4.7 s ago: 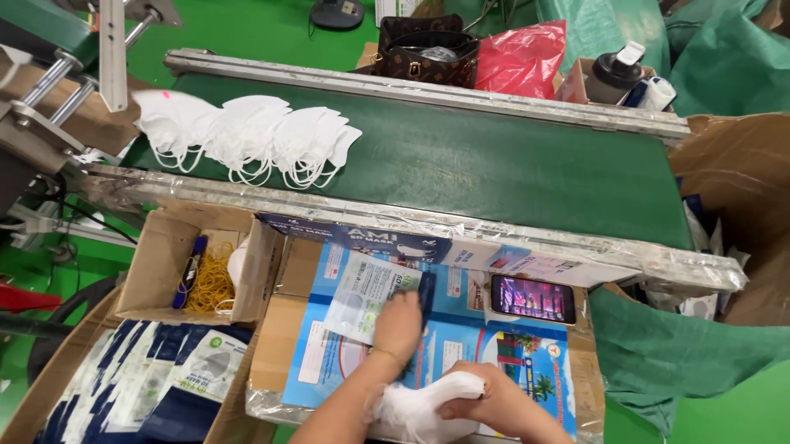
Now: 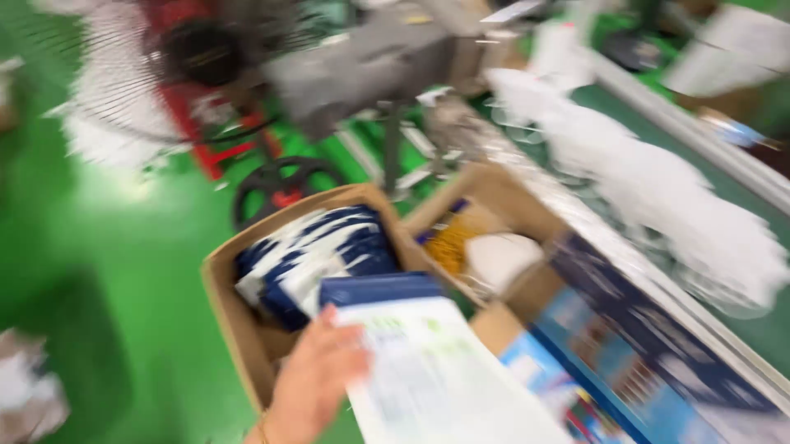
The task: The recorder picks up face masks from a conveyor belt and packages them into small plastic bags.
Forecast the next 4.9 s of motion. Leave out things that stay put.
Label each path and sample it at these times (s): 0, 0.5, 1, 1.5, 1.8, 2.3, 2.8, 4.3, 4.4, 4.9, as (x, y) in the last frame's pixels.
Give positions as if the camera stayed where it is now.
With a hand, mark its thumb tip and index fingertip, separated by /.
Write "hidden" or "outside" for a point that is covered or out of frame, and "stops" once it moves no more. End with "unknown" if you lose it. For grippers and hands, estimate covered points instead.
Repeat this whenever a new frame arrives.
stack of empty white and navy bags: (426, 370) outside outside (534, 314) (624, 442) (611, 382) (643, 401) stops
stack of white face masks: (728, 253) (728, 253) (728, 253) (728, 253) (728, 253) (728, 253) (728, 253) outside outside outside
left hand: (348, 366)/(358, 357) (481, 426)/(489, 419) outside/(560, 432) (491, 299)/(494, 291) (608, 402)/(618, 381) outside/(624, 431) outside outside outside outside
right hand: (546, 441)/(533, 421) outside outside outside outside outside outside outside outside outside

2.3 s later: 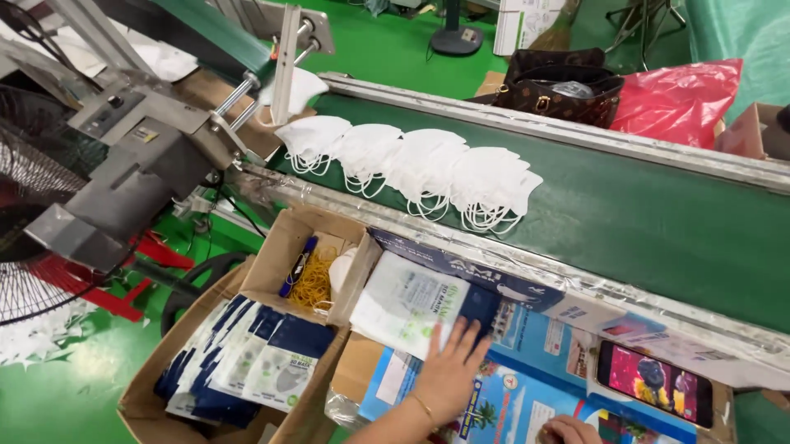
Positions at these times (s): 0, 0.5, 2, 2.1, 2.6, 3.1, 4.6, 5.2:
stack of empty white and navy bags: (420, 311) (439, 310) stops
stack of white face masks: (494, 185) (494, 185) (541, 381) (534, 382) (543, 399) (591, 389) hidden hidden
white and navy mask bag: hidden hidden hidden hidden hidden (453, 319) (546, 410) (560, 384)
left hand: (475, 378)/(488, 340) (474, 409)/(478, 402) (514, 398)/(523, 321) (511, 401)/(529, 340) (519, 409)/(547, 372) (466, 328)/(460, 320) (535, 400)/(531, 382) (522, 334)/(523, 324)
right hand: (543, 424)/(551, 425) (531, 415)/(549, 395) (537, 402)/(558, 364) (520, 416)/(562, 361) (520, 413)/(531, 384) (592, 401)/(591, 393) (536, 431)/(530, 416) (566, 393)/(566, 394)

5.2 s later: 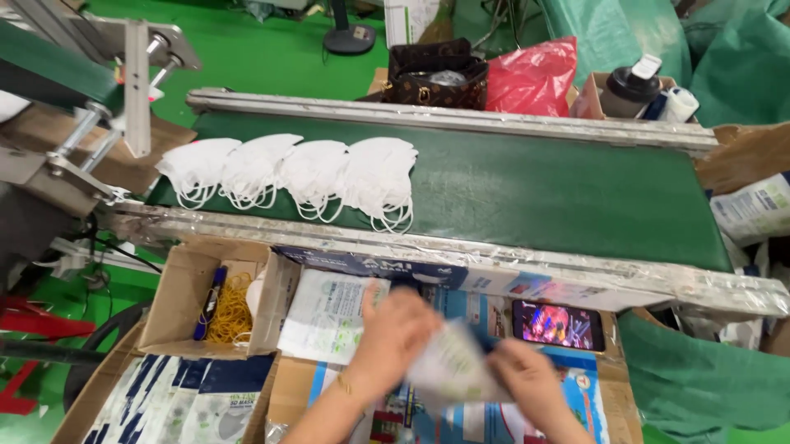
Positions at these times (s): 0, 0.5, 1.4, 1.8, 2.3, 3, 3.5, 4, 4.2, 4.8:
white and navy mask bag: (457, 364) (671, 181) (671, 181) (671, 181) (671, 181) (671, 181) hidden hidden hidden hidden
stack of white face masks: (379, 176) (427, 186) (469, 364) (476, 373) (640, 417) (461, 366) (467, 352) (460, 376) hidden hidden
white and navy mask bag: hidden hidden hidden hidden (355, 319) (405, 319) (409, 338) (440, 399) (445, 411) (447, 397)
left hand: (430, 321)/(429, 311) (409, 201)/(409, 181) (451, 384)/(464, 338) (454, 395)/(481, 351) (392, 328)/(388, 306) (433, 363)/(425, 359) (444, 364)/(434, 363) (446, 363)/(442, 359) (446, 383)/(442, 369) (444, 370)/(437, 369)
right hand: (486, 364)/(487, 365) (532, 347)/(518, 334) (467, 383)/(473, 347) (460, 383)/(461, 363) (507, 364)/(500, 354) (457, 359)/(461, 350) (454, 377)/(454, 369) (462, 405)/(449, 389) (462, 399)/(460, 396) (474, 386)/(482, 385)

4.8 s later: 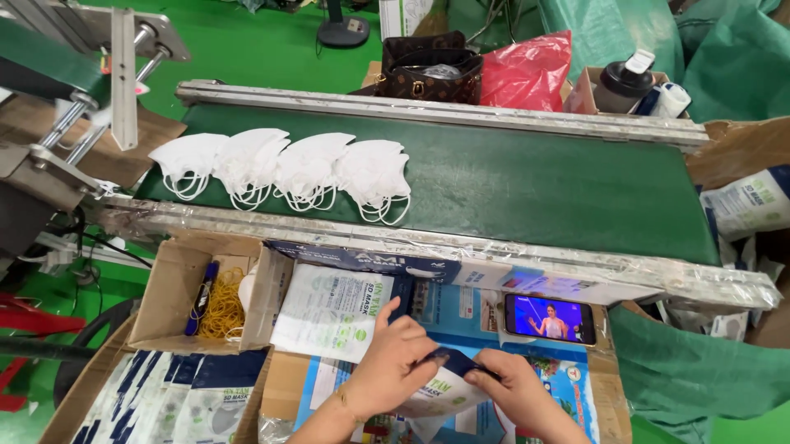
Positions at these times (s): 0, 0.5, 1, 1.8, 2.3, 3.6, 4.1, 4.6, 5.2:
white and navy mask bag: (442, 388) (655, 175) hidden hidden hidden hidden hidden hidden hidden
stack of white face masks: (373, 175) (374, 166) (475, 320) (474, 355) (590, 376) (465, 343) hidden hidden hidden
white and navy mask bag: hidden hidden hidden hidden (352, 310) (424, 358) (429, 354) (447, 379) (671, 231)
left hand: (439, 361)/(432, 360) (382, 192)/(371, 151) (451, 325)/(439, 277) (421, 342)/(431, 313) (397, 308)/(386, 311) (439, 336)/(437, 295) (430, 319)/(423, 311) (450, 365)/(446, 358) (389, 202)/(377, 152)
right hand: (469, 377)/(478, 376) (536, 331)/(518, 318) (493, 337)/(501, 302) (489, 377)/(486, 362) (538, 353)/(531, 344) (463, 380)/(454, 362) (463, 375)/(454, 349) (459, 368)/(459, 360) (553, 327)/(532, 319)

